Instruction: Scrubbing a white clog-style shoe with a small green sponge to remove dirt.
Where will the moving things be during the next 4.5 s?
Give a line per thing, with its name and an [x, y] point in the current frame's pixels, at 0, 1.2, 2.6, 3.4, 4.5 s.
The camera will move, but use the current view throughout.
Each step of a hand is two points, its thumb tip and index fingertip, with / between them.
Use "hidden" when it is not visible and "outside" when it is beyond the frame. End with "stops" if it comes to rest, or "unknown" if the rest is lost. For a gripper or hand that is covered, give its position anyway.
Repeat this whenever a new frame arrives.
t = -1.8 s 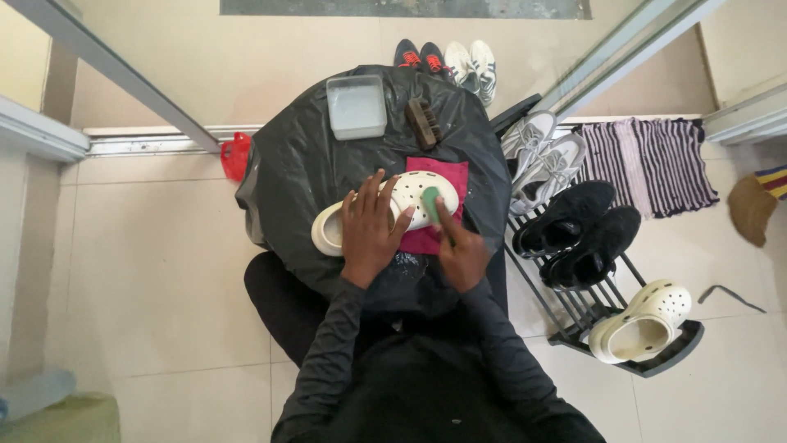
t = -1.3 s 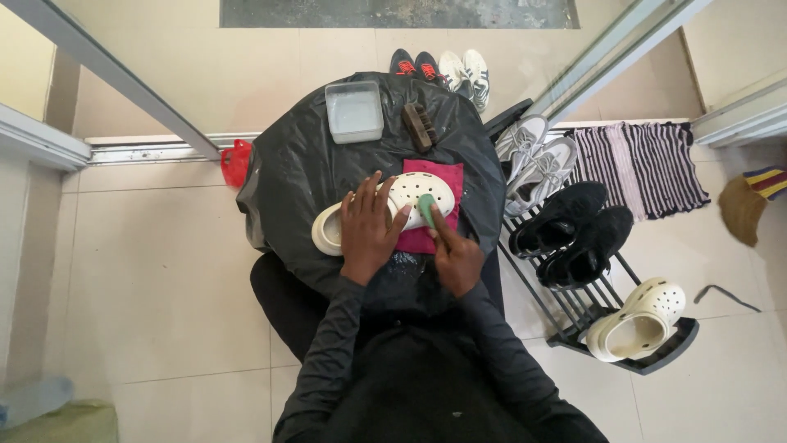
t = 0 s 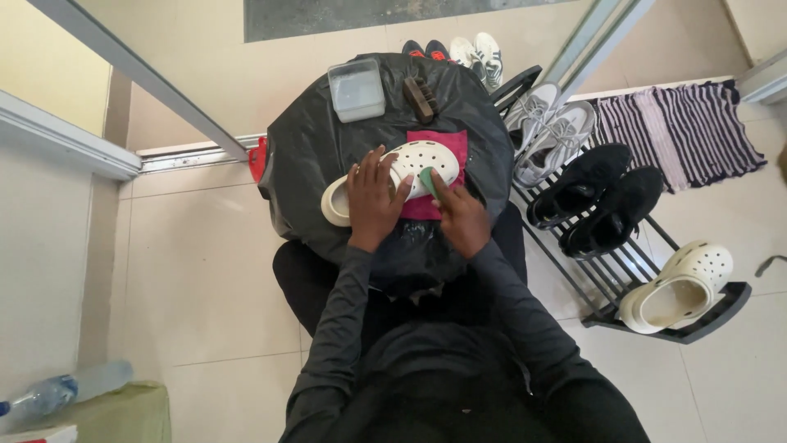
white clog shoe: [398, 178] [397, 178] [387, 178] [421, 187] [420, 186]
small green scrubber: [429, 182] [418, 169] [451, 179] [467, 167] [428, 168]
left hand: [412, 179]/[395, 155] [410, 179]/[394, 153] [406, 183]/[380, 179] [402, 191]/[400, 173] [401, 170]/[408, 178]
right hand: [433, 202]/[430, 173] [429, 187]/[418, 164] [450, 195]/[456, 164] [471, 187]/[469, 154] [436, 183]/[428, 158]

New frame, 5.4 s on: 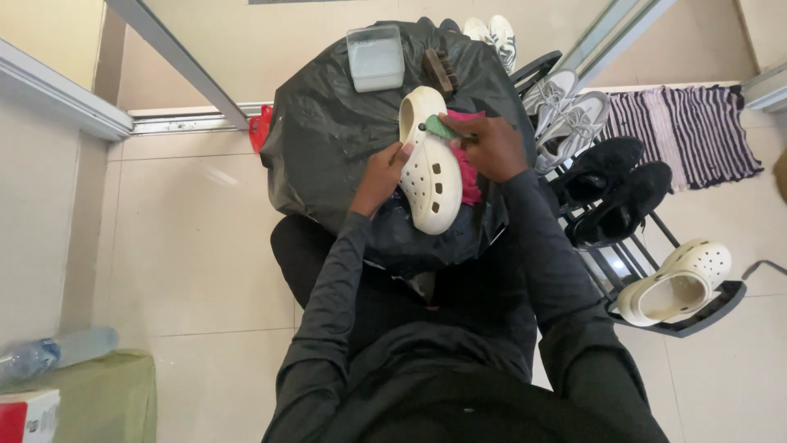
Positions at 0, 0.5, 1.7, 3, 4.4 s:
white clog shoe: [429, 162] [424, 161] [426, 152] [423, 139] [418, 142]
small green scrubber: [441, 128] [432, 116] [434, 107] [445, 114] [440, 121]
left hand: [415, 147]/[412, 160] [404, 148]/[407, 159] [400, 137]/[409, 153] [419, 125]/[412, 140] [410, 125]/[406, 145]
right hand: [449, 141]/[444, 114] [436, 132]/[434, 105] [441, 123]/[432, 96] [459, 120]/[440, 106] [453, 130]/[434, 117]

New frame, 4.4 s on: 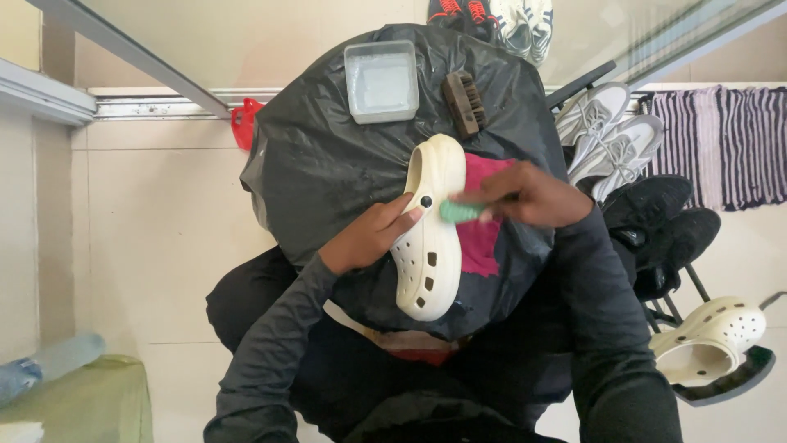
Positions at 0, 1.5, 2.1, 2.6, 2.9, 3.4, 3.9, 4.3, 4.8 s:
small green scrubber: [461, 212] [462, 207] [449, 226] [449, 180] [442, 188] [441, 185] [445, 173] [454, 101] [374, 82]
left hand: [422, 212]/[415, 227] [411, 201]/[415, 219] [411, 201]/[423, 211] [443, 225]/[422, 210] [448, 225]/[427, 209] [449, 223]/[426, 213] [446, 221]/[431, 209] [443, 220]/[429, 214] [445, 219]/[405, 222]
right hand: [477, 226]/[453, 205] [476, 222]/[455, 200] [466, 237]/[447, 214] [465, 192]/[451, 169] [459, 196]/[444, 174] [456, 195]/[440, 170] [472, 176]/[457, 176] [478, 125]/[461, 92] [402, 90]/[383, 74]

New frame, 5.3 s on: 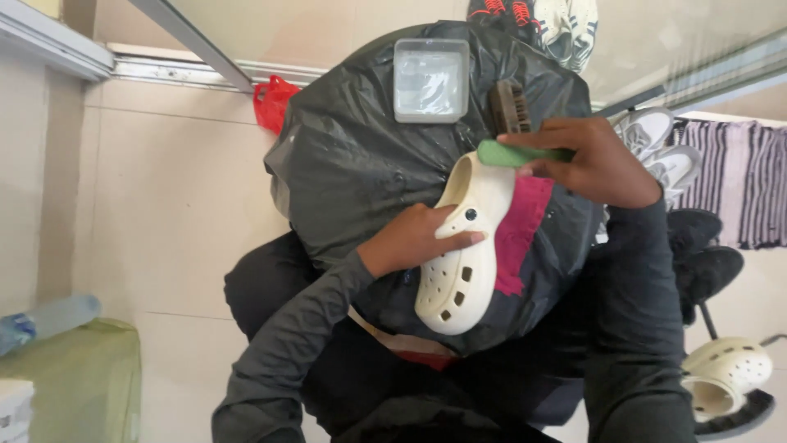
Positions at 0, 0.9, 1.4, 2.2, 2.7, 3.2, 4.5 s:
small green scrubber: [507, 154] [490, 198] [495, 201] [493, 245] [497, 225] [487, 274] [467, 326]
left hand: [478, 238]/[447, 239] [480, 237]/[459, 236] [471, 236]/[450, 240] [466, 233]/[468, 219] [469, 230]/[472, 215] [469, 231]/[476, 214] [467, 231]/[467, 224]
right hand: [522, 171]/[501, 135] [507, 210]/[489, 184] [512, 212]/[493, 188] [511, 256]/[489, 235] [515, 238]/[495, 218] [506, 276]/[485, 266] [489, 333]/[460, 322]

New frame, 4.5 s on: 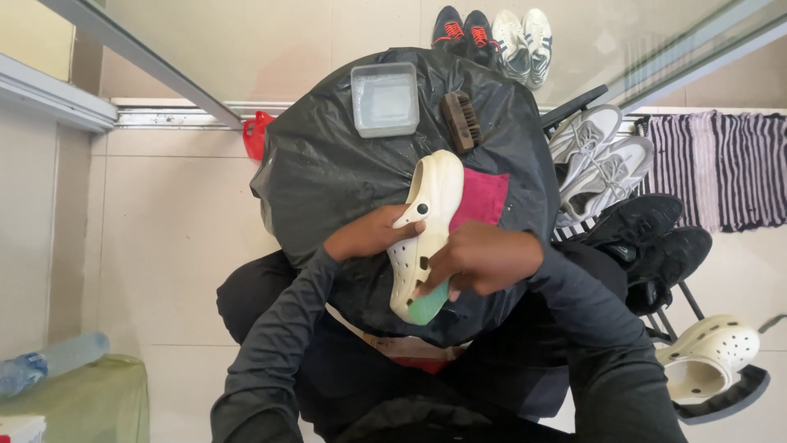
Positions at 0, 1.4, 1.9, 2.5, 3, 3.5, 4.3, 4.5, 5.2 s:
small green scrubber: [428, 304] [461, 185] [460, 211] [461, 187] [461, 174] [458, 190] [456, 198] [459, 184] [451, 202]
left hand: [427, 223]/[431, 220] [432, 220]/[427, 224] [432, 219]/[431, 221] [433, 220]/[430, 222] [434, 221]/[431, 220] [415, 207]/[426, 221] stops
right hand: [449, 309]/[421, 300] [474, 201]/[460, 176] [475, 220]/[456, 199] [471, 196]/[458, 177] [473, 189]/[457, 165] [472, 198]/[453, 175] [466, 209]/[454, 188] [465, 206]/[455, 183] [458, 216]/[450, 195]

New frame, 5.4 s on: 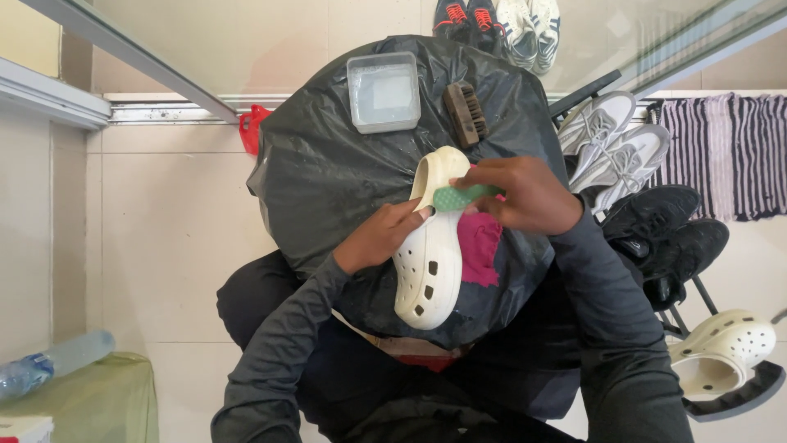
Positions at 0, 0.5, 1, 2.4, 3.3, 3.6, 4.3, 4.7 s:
small green scrubber: [456, 197] [454, 230] [459, 208] [455, 267] [445, 299] [445, 293] [449, 282] [446, 298]
right hand: [466, 211]/[459, 190] [462, 246]/[448, 223] [468, 220]/[458, 203] [468, 284]/[447, 266] [460, 306]/[439, 292] [459, 305]/[439, 288] [466, 296]/[445, 277] [462, 306]/[441, 287]

